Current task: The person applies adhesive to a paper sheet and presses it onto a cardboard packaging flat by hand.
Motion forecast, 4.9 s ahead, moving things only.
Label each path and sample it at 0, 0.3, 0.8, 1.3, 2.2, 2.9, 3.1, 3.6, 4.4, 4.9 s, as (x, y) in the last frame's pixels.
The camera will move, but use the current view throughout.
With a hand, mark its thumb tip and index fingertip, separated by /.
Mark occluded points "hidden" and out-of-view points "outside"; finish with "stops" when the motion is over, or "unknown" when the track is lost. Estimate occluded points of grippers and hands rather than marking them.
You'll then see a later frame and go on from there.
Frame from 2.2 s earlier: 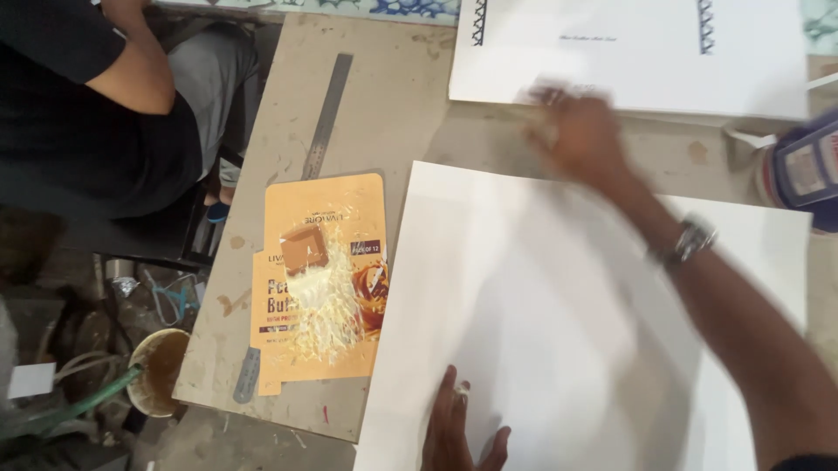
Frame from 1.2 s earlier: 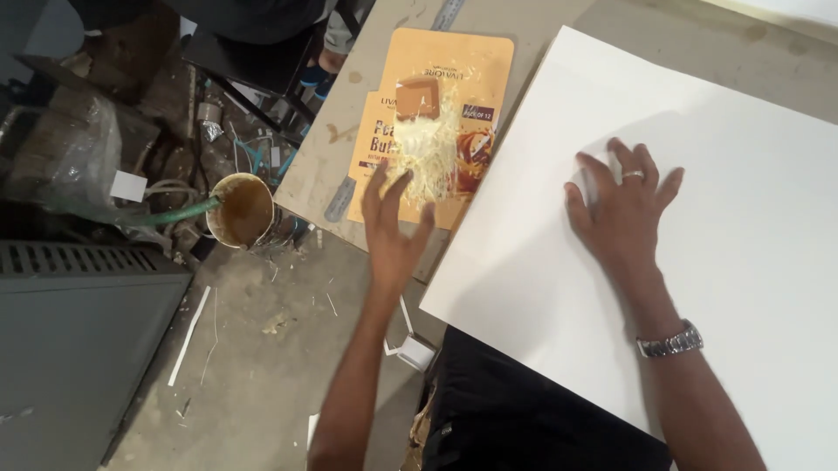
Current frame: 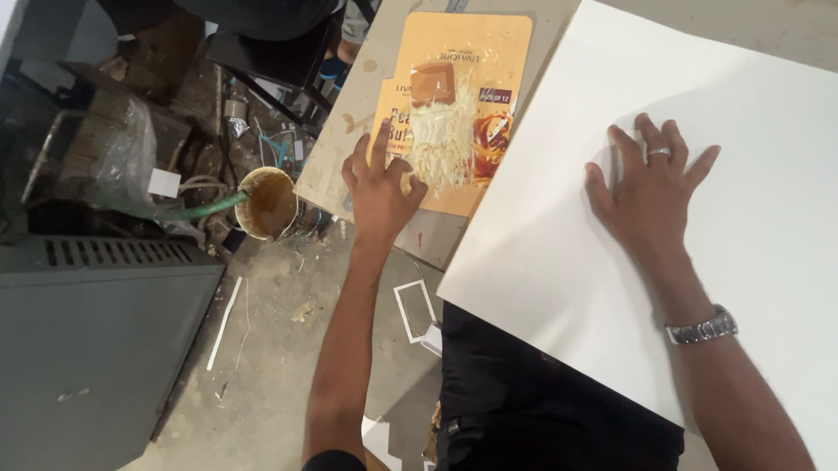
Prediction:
left hand: (412, 180)/(407, 168) (412, 166)/(427, 144) (544, 60)/(562, 32) (566, 45)/(584, 24) (553, 61)/(574, 42) (492, 177)/(509, 167) (475, 231)/(488, 220) (436, 295)/(449, 298) (434, 269)/(458, 268) (497, 111)/(544, 77)
right hand: (592, 169)/(616, 133) (595, 167)/(617, 128) (592, 178)/(613, 137) (595, 183)/(618, 139) (595, 181)/(620, 137) (598, 173)/(623, 134) (603, 171)/(629, 136) (625, 186)/(644, 149) (619, 174)/(638, 145) (605, 163)/(633, 133)

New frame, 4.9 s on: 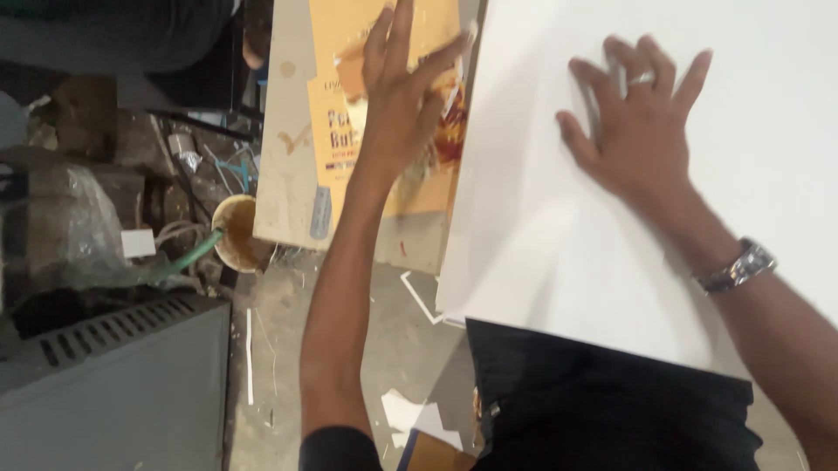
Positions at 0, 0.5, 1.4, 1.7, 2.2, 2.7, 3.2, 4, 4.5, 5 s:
left hand: (425, 100)/(463, 47) outside (404, 261)/(401, 229) (369, 215)/(340, 182) (373, 174)/(355, 138) (359, 203)/(354, 188) (428, 78)/(435, 41) (467, 6)/outside (441, 194)/(451, 184) (427, 318)/(439, 320)
right hand: (564, 120)/(584, 75) (553, 126)/(566, 71) (545, 130)/(559, 74) (543, 125)/(555, 69) (542, 125)/(558, 70) (544, 124)/(562, 68) (544, 127)/(561, 71) (548, 134)/(565, 79) (549, 126)/(568, 75) (555, 132)/(574, 87)

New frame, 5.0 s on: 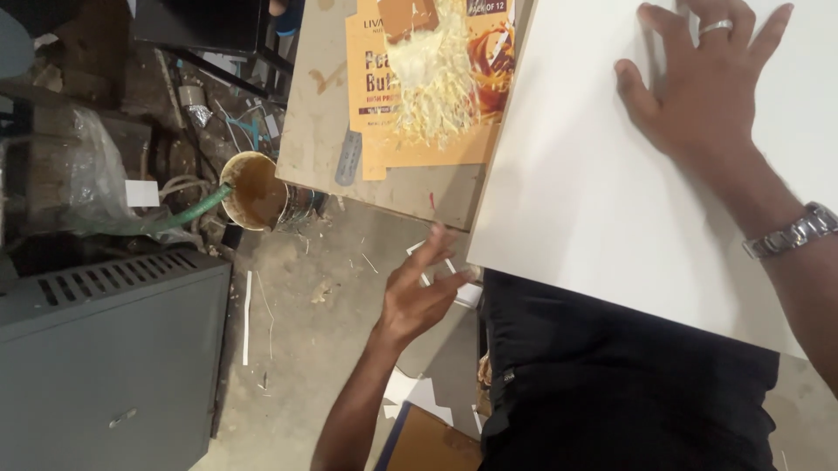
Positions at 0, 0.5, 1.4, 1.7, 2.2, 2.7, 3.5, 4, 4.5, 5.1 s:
large white paper sheet: (687, 137) (687, 137) (762, 152) (766, 136) outside outside outside outside outside outside
large white paper sheet: hidden hidden hidden (749, 138) (749, 138) (749, 138) (749, 138) (749, 138) (751, 147) (753, 155)
left hand: (454, 266)/(468, 267) (429, 269)/(460, 261) (599, 311)/(615, 221) (586, 284)/(601, 217) (643, 336)/(647, 318) (602, 283)/(584, 224) (615, 262)/(602, 204) (615, 263)/(586, 218) (628, 252)/(601, 184) (524, 302)/(496, 227)
right hand: (628, 75)/(657, 26) (615, 65)/(640, 27) (689, 320)/(728, 228) (729, 317)/(713, 242) outside outside outside outside outside outside

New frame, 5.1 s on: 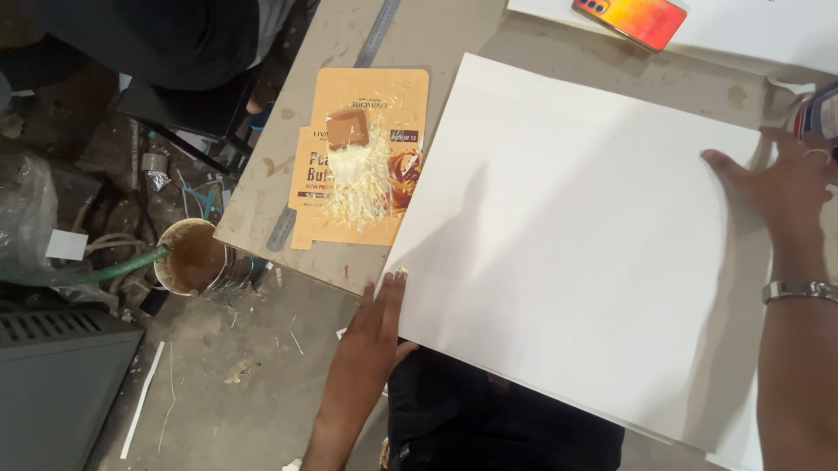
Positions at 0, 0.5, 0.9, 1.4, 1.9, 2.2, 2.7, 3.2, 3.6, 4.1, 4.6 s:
large white paper sheet: (602, 255) (597, 251) (597, 253) (597, 245) (597, 232) (584, 224) stops
left hand: (419, 349)/(397, 277) (406, 340)/(386, 264) (409, 341)/(387, 254) (404, 335)/(392, 251) (421, 322)/(377, 227) (369, 179)/(356, 149) (364, 177)/(357, 162) (351, 206)/(346, 195) (352, 199)/(366, 175) (438, 106)/(450, 85) (476, 74)/(486, 59)
right hand: (706, 161)/(771, 137) (695, 166)/(758, 136) (719, 161)/(762, 144) (668, 157)/(678, 124) (520, 176)/(559, 146) (522, 172)/(560, 143) (526, 176)/(564, 148) (530, 173)/(541, 153) (536, 171)/(537, 155) (524, 181)/(535, 152) (525, 182)/(538, 155)

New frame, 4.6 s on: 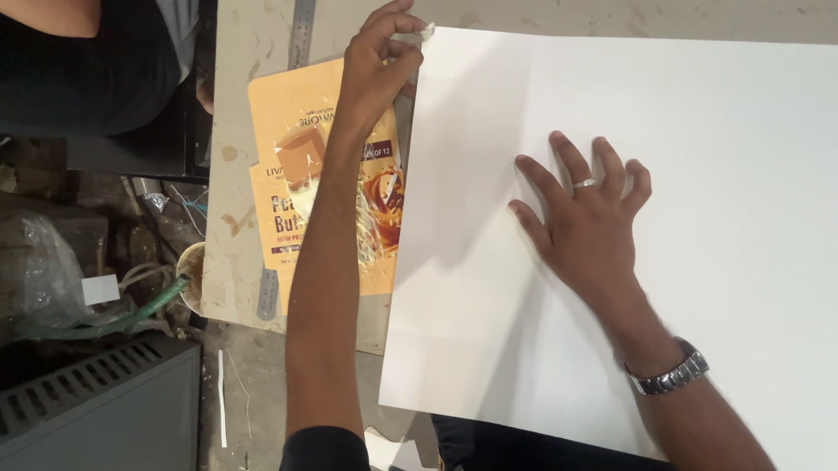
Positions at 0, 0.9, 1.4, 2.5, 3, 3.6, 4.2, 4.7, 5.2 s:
left hand: (416, 56)/(424, 29) (417, 47)/(430, 33) (406, 113)/(419, 103) (381, 394)/(386, 392) (388, 151)/(389, 113) (413, 50)/(408, 61) (403, 60)/(412, 33) (412, 60)/(425, 49) (415, 76)/(427, 61)
right hand: (516, 204)/(525, 164) (516, 202)/(527, 162) (517, 199)/(531, 161) (555, 193)/(555, 155) (530, 195)/(544, 158) (516, 194)/(539, 156) (519, 200)/(539, 160) (522, 200)/(542, 161) (523, 198)/(547, 163)

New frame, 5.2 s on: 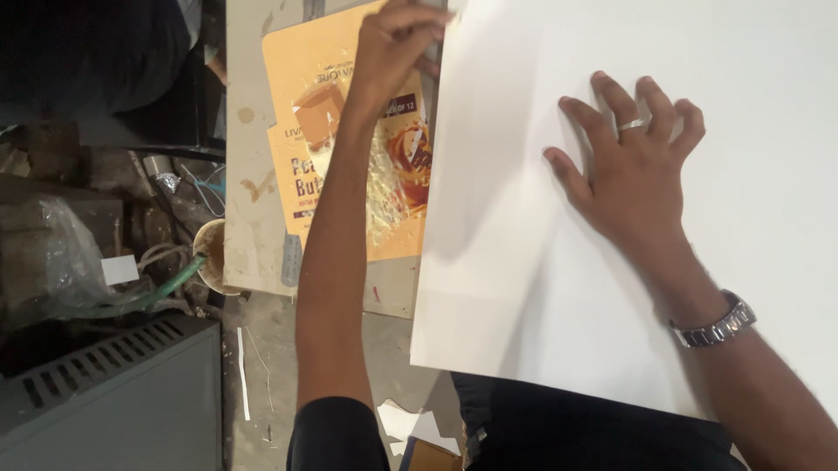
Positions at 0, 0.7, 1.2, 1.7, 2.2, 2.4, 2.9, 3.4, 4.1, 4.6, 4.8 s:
large white paper sheet: (642, 190) (642, 190) (642, 190) (642, 190) (653, 179) (657, 185) (663, 82) (759, 44) outside outside outside
left hand: (434, 28)/(447, 12) (416, 323)/(424, 327) (414, 364)/(421, 338) (411, 388)/(412, 370) (505, 389)/(525, 313) (498, 398)/(518, 308) (536, 446)/(526, 421) (558, 416)/(517, 388) (511, 364)/(481, 328) (535, 332)/(491, 286) (539, 335)/(483, 285)
right hand: (550, 154)/(577, 114) (587, 151)/(597, 108) (582, 142)/(582, 129) (543, 183)/(564, 138) (565, 324)/(582, 255) (576, 418)/(579, 319) (623, 266)/(598, 218) outside outside outside outside

